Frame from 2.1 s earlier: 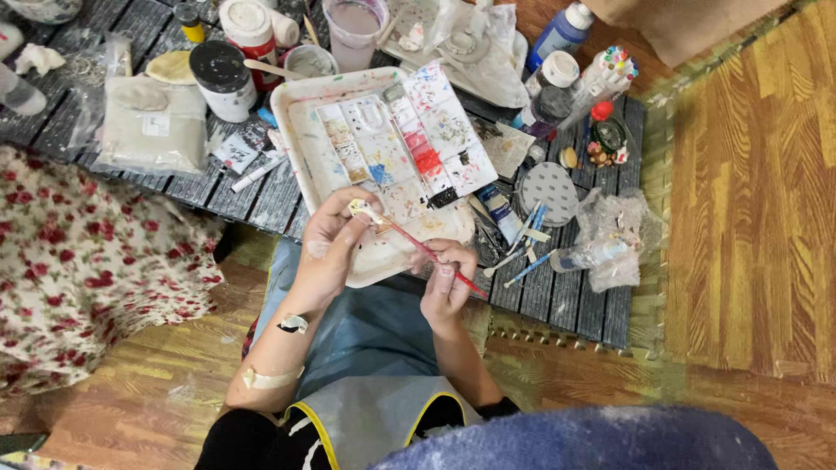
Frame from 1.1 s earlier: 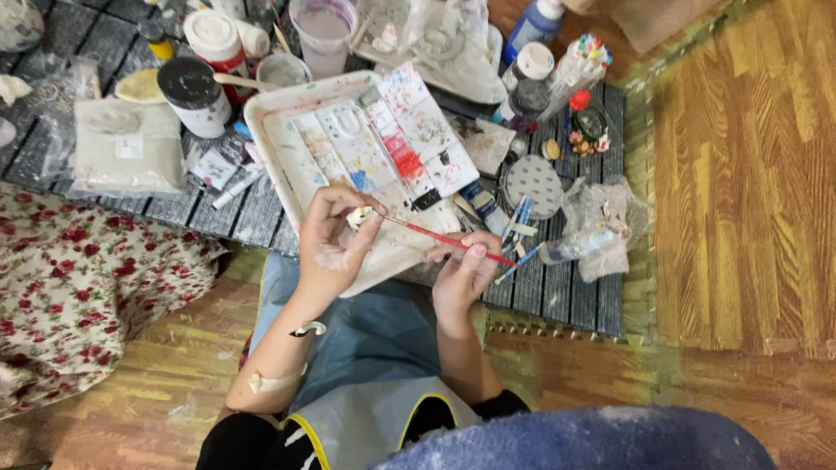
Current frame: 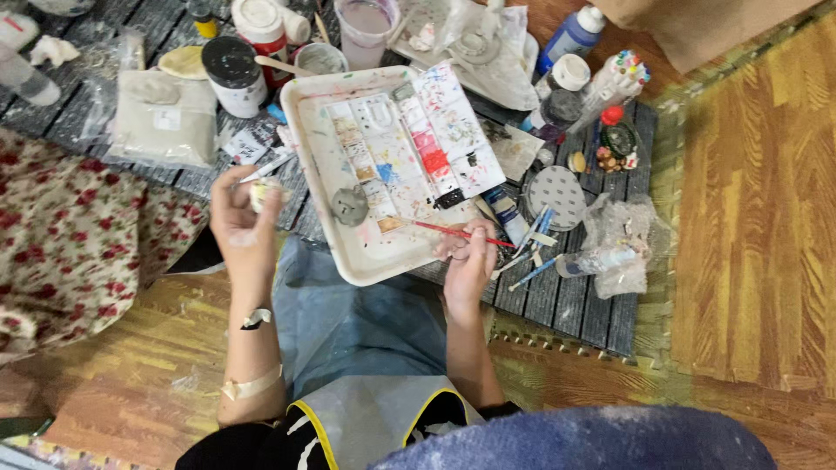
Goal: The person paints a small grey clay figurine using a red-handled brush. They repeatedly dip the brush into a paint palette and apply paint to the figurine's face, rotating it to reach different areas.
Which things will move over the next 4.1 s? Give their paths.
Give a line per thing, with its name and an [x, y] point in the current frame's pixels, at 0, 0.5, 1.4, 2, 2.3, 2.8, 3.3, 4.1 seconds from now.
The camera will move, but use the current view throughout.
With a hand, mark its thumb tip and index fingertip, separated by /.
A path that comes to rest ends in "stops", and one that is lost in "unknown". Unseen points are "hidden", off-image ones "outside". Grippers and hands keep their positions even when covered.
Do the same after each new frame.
red-handled paintbrush: [460, 234] [516, 215] [506, 202] [402, 56] [391, 50] [386, 53] [420, 57] [380, 63]
small cream-coloured figurine: [261, 195] [299, 191] hidden hidden hidden hidden hidden hidden
white plastic tray: [379, 174] [385, 180] [389, 175] stops
left hand: [279, 193]/[257, 175] [307, 207]/[292, 174] [361, 248]/[364, 227] [375, 258]/[378, 232] [378, 262]/[381, 235] stops
right hand: [484, 230]/[470, 227] [513, 217]/[515, 213] [491, 194]/[487, 195] [382, 81]/[388, 79] [374, 77]/[381, 72] [372, 76]/[379, 71] [388, 73]/[392, 76] [356, 88]/[364, 88]

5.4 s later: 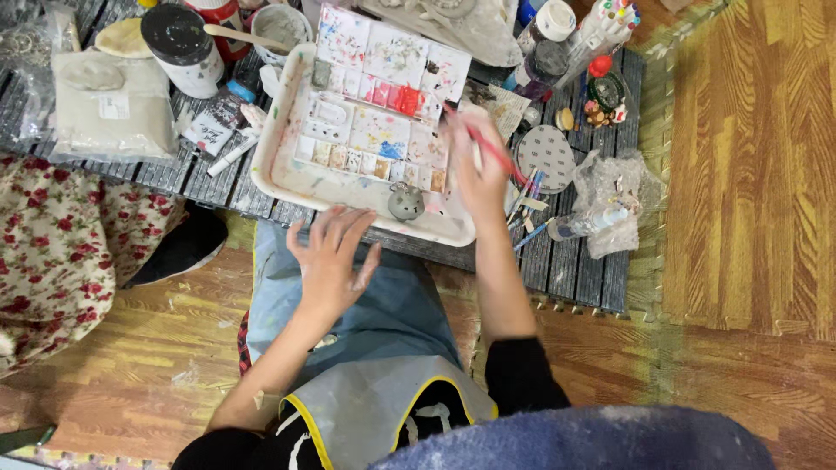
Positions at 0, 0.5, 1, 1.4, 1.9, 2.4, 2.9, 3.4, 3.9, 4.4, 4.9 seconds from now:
red-handled paintbrush: [486, 145] [501, 225] [501, 227] [529, 237] [489, 269] [502, 275] [496, 273] [497, 273] [500, 273] stops
grey clay figurine: [406, 202] [413, 202] [408, 202] [410, 202] [388, 241] [399, 248] stops
left hand: [375, 247]/[369, 214] [391, 220]/[415, 170] [388, 220]/[414, 184] [395, 234]/[407, 176] [379, 281]/[384, 214] [391, 284]/[400, 221] stops
right hand: [459, 129]/[454, 126] [495, 217]/[493, 211] [493, 222]/[492, 214] [533, 240]/[525, 231] [462, 267]/[460, 260] [474, 267]/[461, 261] [466, 262]/[460, 255] [461, 264]/[455, 255] stops

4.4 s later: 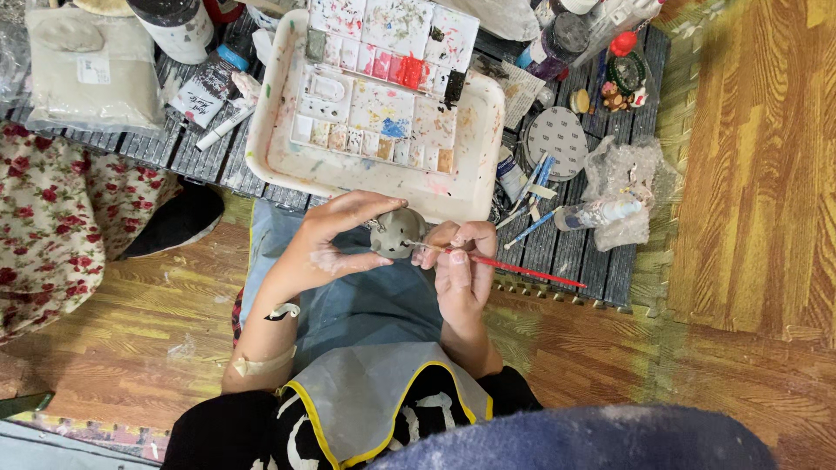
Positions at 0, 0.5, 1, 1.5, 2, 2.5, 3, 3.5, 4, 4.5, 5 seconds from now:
red-handled paintbrush: [503, 265] [505, 268] [505, 271] [504, 240] [512, 206] [519, 224] [523, 224] [522, 218] [520, 211] stops
grey clay figurine: [396, 232] [397, 234] [396, 235] [380, 233] [375, 238] [376, 244] stops
left hand: [386, 269]/[397, 205] [386, 269]/[397, 205] [388, 271]/[398, 207] [348, 244]/[400, 213] [341, 242]/[394, 216] [349, 250]/[396, 225] [351, 254]/[398, 225] [353, 255]/[398, 227] stops
right hand: [457, 250]/[455, 240] [457, 251]/[460, 243] [459, 254]/[462, 245] [463, 245]/[455, 236] [448, 231]/[435, 223] [444, 247]/[434, 232] [445, 247]/[438, 231] [454, 242]/[441, 229] [452, 238]/[439, 230] stops

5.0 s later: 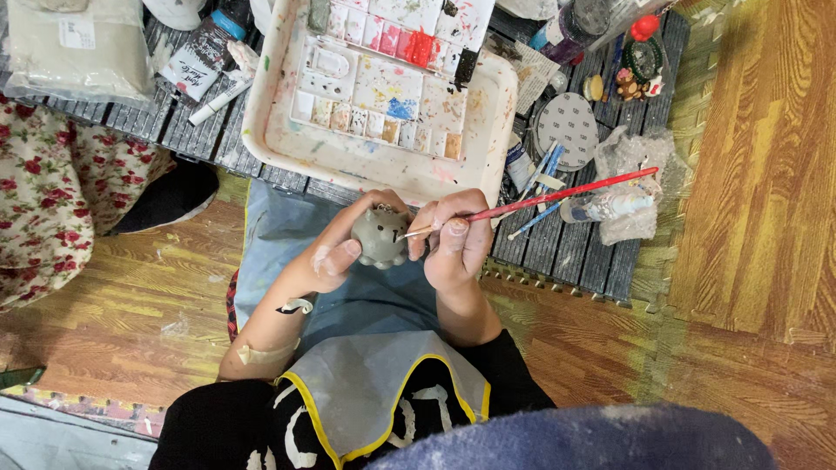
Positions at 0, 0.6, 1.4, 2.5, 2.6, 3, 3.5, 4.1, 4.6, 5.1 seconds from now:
red-handled paintbrush: [528, 202] [527, 200] [522, 235] [526, 233] [526, 233] [526, 233] [528, 229] [540, 229] [547, 234] [520, 242]
grey clay figurine: [381, 234] [382, 234] [402, 221] [404, 228] [404, 228] [404, 228] [406, 226] [397, 239] [396, 232] [393, 223]
left hand: [359, 246]/[401, 216] [360, 246]/[400, 213] [407, 254]/[391, 196] [408, 260]/[395, 200] unknown
right hand: [457, 225]/[443, 217] [459, 221]/[443, 214] [477, 234]/[472, 226] [472, 235]/[472, 226] [472, 235]/[472, 226] [476, 233]/[474, 226] [478, 234]/[471, 225] [476, 244]/[464, 237] [488, 239]/[476, 230] [478, 250]/[466, 238]

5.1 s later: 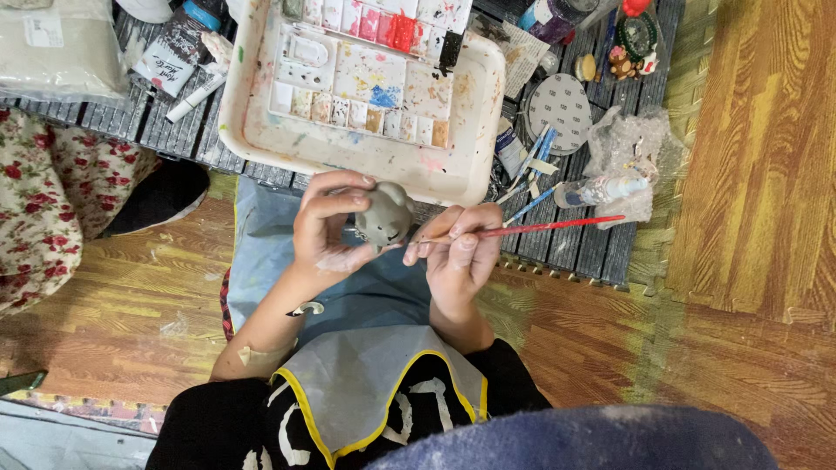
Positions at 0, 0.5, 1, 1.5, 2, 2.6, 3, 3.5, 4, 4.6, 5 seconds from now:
red-handled paintbrush: [512, 230] [507, 229] [504, 224] [501, 221] [501, 221] [499, 218] [499, 213] [498, 212] [490, 208] [492, 206] [505, 193]
grey clay figurine: [383, 215] [383, 217] [381, 216] [381, 216] [380, 217] [381, 217] [381, 217] [382, 219] [380, 219] [379, 217] [368, 199]
left hand: [394, 245]/[363, 200] [385, 248]/[357, 208] [385, 247]/[354, 209] [384, 248]/[353, 209] [383, 248]/[353, 210] [384, 246]/[353, 209] [384, 248]/[356, 210] [386, 249]/[356, 213] [385, 248]/[354, 212] [385, 247]/[354, 211] [386, 233]/[345, 180]
right hand: [469, 240]/[457, 228] [453, 241]/[444, 226] [449, 233]/[444, 224] [450, 229]/[442, 221] [451, 228]/[444, 220] [460, 222]/[448, 217] [452, 225]/[442, 219] [453, 221]/[444, 216] [456, 222]/[440, 217] [457, 214]/[445, 209] [478, 198]/[461, 196]

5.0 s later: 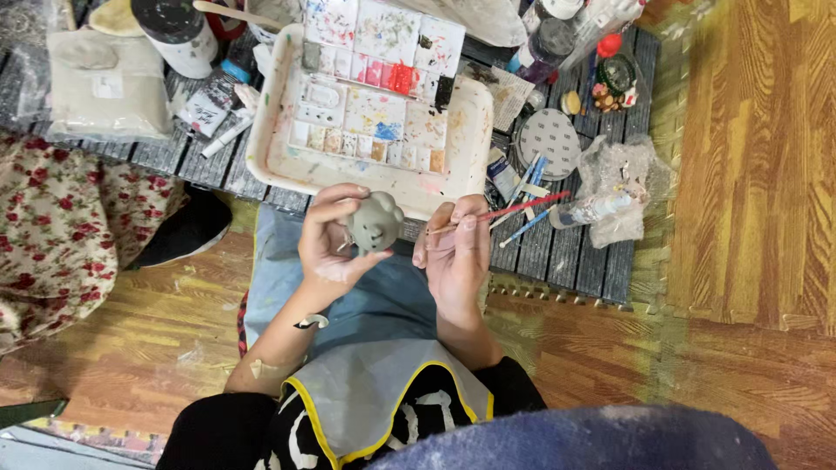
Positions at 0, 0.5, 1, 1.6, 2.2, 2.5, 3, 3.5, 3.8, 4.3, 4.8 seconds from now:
red-handled paintbrush: [499, 213] [486, 235] [499, 207] [516, 250] [516, 252] [520, 247] [519, 240] [519, 237] [526, 237] [526, 188] [530, 179]
grey clay figurine: [374, 222] [359, 207] [374, 224] [379, 233] [380, 236] [380, 238] [379, 241] [380, 241] [373, 235] [303, 193] [280, 202]
white plastic tray: [370, 124] [370, 124] [370, 124] [370, 124] [370, 124] [370, 124] [370, 124] [370, 124] [370, 124] [390, 125] [398, 121]
left hand: [391, 254]/[353, 204] [340, 236]/[350, 178] [333, 222]/[384, 194] [335, 234]/[388, 204] [339, 238]/[388, 206] [340, 240]/[390, 207] [340, 242]/[390, 212] [339, 241]/[391, 211] [330, 235]/[383, 205] [322, 224]/[261, 173] [311, 226]/[240, 208]
right hand: [474, 218]/[459, 217] [423, 224]/[430, 214] [429, 220]/[422, 215] [429, 245]/[426, 233] [428, 245]/[425, 233] [440, 241]/[435, 230] [435, 245]/[428, 235] [437, 245]/[430, 234] [476, 239]/[462, 225] [469, 163]/[473, 159] [483, 146]/[492, 140]

